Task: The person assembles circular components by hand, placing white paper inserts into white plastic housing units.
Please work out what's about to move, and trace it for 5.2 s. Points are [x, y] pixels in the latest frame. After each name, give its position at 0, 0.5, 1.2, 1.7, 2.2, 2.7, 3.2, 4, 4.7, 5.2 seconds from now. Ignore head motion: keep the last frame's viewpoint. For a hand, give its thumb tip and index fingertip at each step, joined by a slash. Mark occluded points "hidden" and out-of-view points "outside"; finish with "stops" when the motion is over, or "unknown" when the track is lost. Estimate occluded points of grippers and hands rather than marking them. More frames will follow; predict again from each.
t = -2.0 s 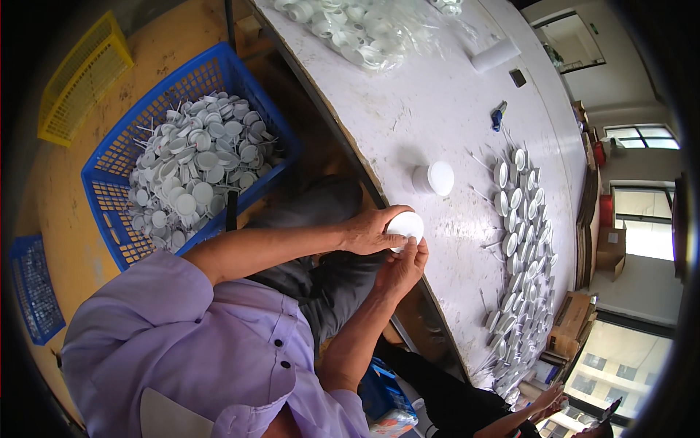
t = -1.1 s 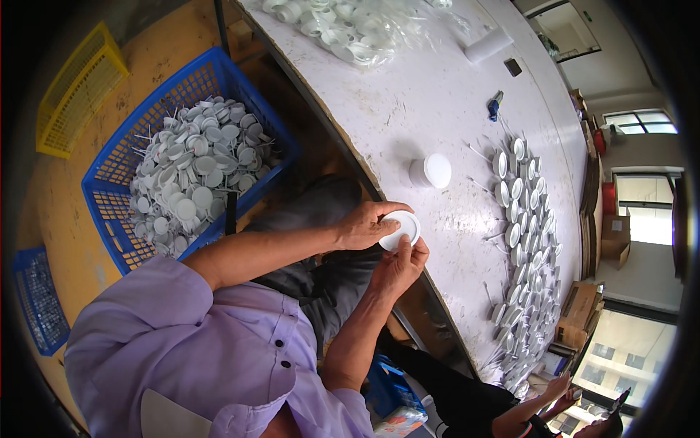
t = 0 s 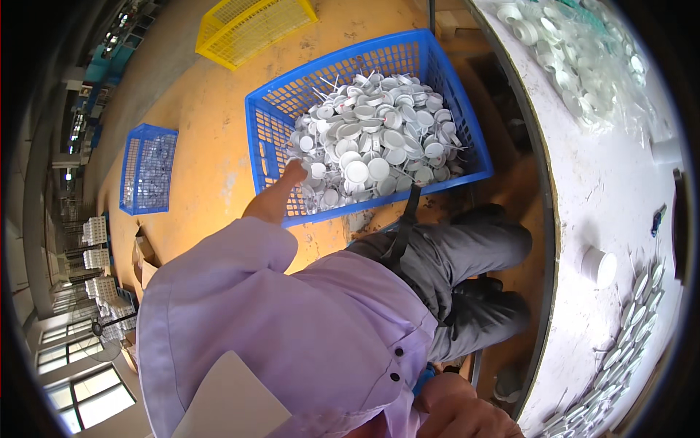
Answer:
thin white disc insert: [607, 269] hidden hidden hidden hidden [600, 266] [602, 272] [579, 345] [561, 358] [551, 346]
left hand: [304, 171]/[306, 162] [385, 175]/[394, 160] [343, 180]/[356, 156] [318, 186]/[326, 167] [386, 161]/[386, 156] [574, 280]/[605, 235] [586, 285]/[610, 249] [576, 283]/[613, 262] [556, 358]/[550, 347] [543, 339]/[536, 337]
right hand: outside outside [391, 372]/[411, 364] [330, 349]/[302, 360] [589, 323]/[588, 320] [603, 276]/[594, 287] [605, 285]/[597, 287] [572, 353]/[571, 352] [550, 368]/[540, 369] [540, 357]/[535, 352]

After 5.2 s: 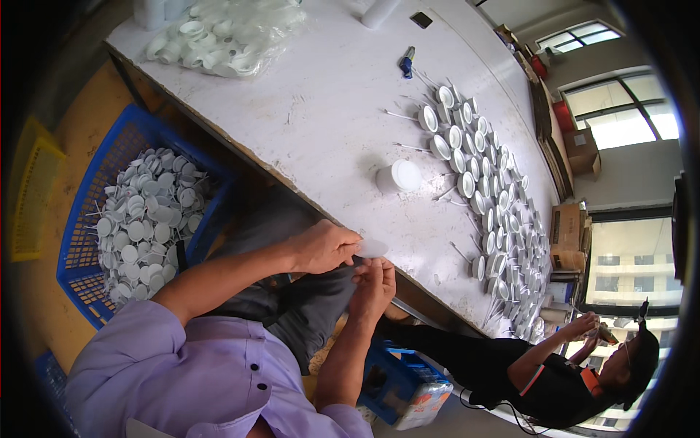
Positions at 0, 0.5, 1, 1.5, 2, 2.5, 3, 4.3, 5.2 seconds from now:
thin white disc insert: [371, 249] [355, 267] [350, 277] [345, 271] [337, 279] [365, 318] [390, 323] [367, 263] [358, 260]
white round plastic housing with wire: hidden hidden hidden hidden hidden [447, 224] [445, 222] [367, 267] [363, 263]
left hand: [358, 252]/[352, 256] [340, 278]/[359, 246] [342, 272]/[341, 271] [340, 274]/[340, 271] [330, 281]/[325, 274] [399, 260]/[397, 241] [448, 235]/[424, 201] [357, 287]/[373, 242] [361, 267]/[368, 237]
right hand: [383, 261]/[374, 262] [362, 275]/[355, 277] [360, 278]/[359, 280] [355, 278]/[354, 275] [347, 288]/[346, 284] [373, 326]/[373, 322] [399, 330]/[397, 328] [378, 272]/[380, 265] [371, 266]/[374, 262]

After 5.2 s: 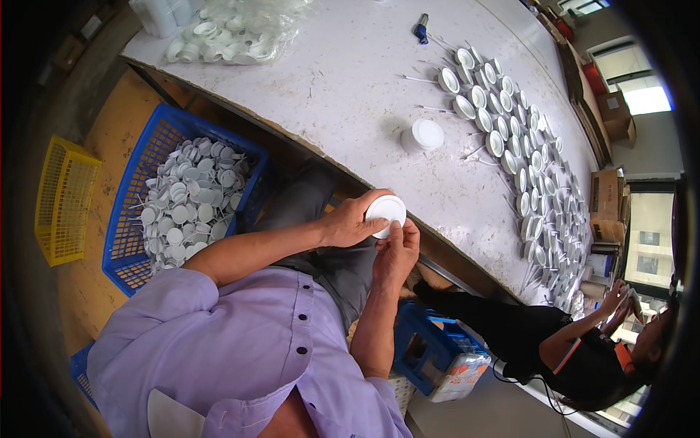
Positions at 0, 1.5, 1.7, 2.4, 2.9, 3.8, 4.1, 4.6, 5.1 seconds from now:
thin white disc insert: [385, 217] [361, 207] [351, 211] [161, 201] hidden hidden hidden hidden hidden
white round plastic housing with wire: [385, 216] [358, 206] [342, 209] [160, 200] hidden hidden hidden hidden hidden
white round plastic housing with wire: hidden hidden hidden [469, 173] [468, 185] [337, 187] [333, 191] [345, 187] [339, 185]
thin white disc insert: [428, 134] [428, 134] [428, 134] [428, 134] [428, 134] [430, 135] [447, 152] [401, 185] [383, 189]
left hand: [386, 222]/[392, 194] [356, 222]/[368, 188] [351, 234]/[366, 184] [166, 210]/[159, 195] [188, 193]/[187, 186] [347, 218]/[344, 169] [341, 218]/[342, 172] [347, 216]/[354, 167] [342, 214]/[346, 163]
right hand: [397, 222]/[402, 219] [382, 220]/[385, 213] [398, 228]/[402, 221] [459, 211]/[465, 213] [459, 208]/[459, 210] [447, 139]/[445, 151] [457, 160]/[452, 166] [408, 197]/[408, 196] [394, 201]/[390, 201]

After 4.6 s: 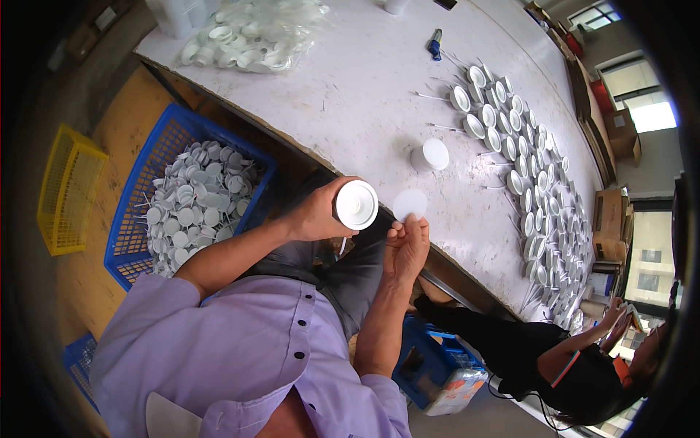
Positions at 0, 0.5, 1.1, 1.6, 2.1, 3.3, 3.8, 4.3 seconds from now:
white round plastic housing with wire: [355, 205] [349, 202] [352, 206] [352, 206] [351, 207] [377, 102] stops
thin white disc insert: [410, 205] [393, 209] [353, 209] [351, 207] [353, 210] hidden [447, 220] [445, 233]
left hand: [355, 233]/[364, 184] [351, 231]/[357, 180] [359, 221]/[360, 187] [356, 215]/[359, 185] [357, 218]/[360, 186] [380, 123]/[359, 96] [436, 198]/[425, 212] [441, 221]/[432, 228]
right hand: [416, 216]/[415, 215] [402, 219]/[397, 219] [368, 214]/[368, 210] [365, 213]/[367, 210] [366, 215]/[368, 211] [444, 225]/[452, 222] [439, 236]/[443, 232] [433, 251]/[447, 230]

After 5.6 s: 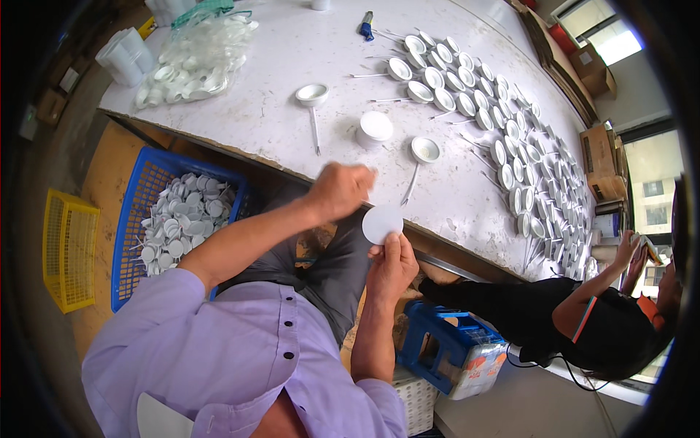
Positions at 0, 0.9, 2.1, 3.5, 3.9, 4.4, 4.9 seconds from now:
thin white disc insert: [383, 224] [392, 233] [400, 228] hidden hidden hidden hidden
left hand: [377, 182]/[366, 188] [369, 187]/[370, 186] [386, 233]/[394, 224] [418, 203]/[423, 204] stops
right hand: [395, 235]/[388, 226] [402, 244]/[396, 235] [401, 241]/[406, 228] unknown

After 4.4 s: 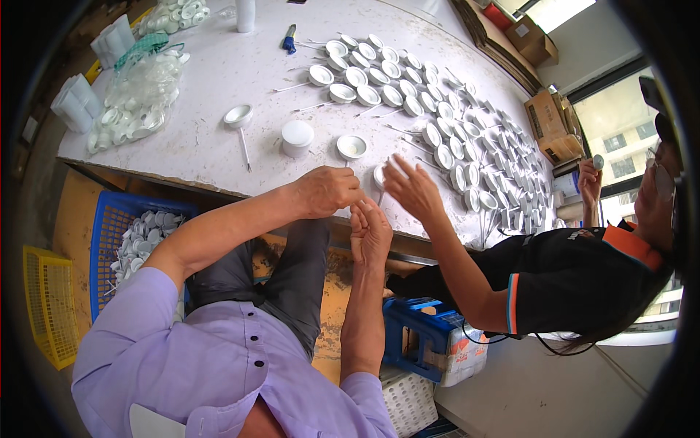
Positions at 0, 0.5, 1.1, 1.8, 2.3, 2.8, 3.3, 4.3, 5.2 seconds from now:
white round plastic housing with wire: [238, 116] [238, 116] [238, 116] [238, 116] [238, 116] [238, 116] [238, 116] [235, 113] [250, 223]
thin white disc insert: hidden hidden hidden [312, 224] [309, 231] [306, 235] [327, 221] [307, 201] [280, 224]
left hand: [349, 200]/[351, 197] [345, 200]/[350, 197] [315, 190]/[326, 181] [293, 229]/[300, 223] [297, 241]/[300, 231] [312, 251]/[315, 223] [261, 249]/[260, 247] [248, 127]/[222, 109] [262, 236]/[249, 198]
right hand: [368, 205]/[365, 198] [363, 206]/[361, 197] [362, 248]/[365, 246] [321, 230]/[325, 213] [323, 236]/[321, 224] [318, 239]/[338, 223] [341, 229]/[360, 220] [308, 209]/[314, 200] [287, 228]/[287, 217]

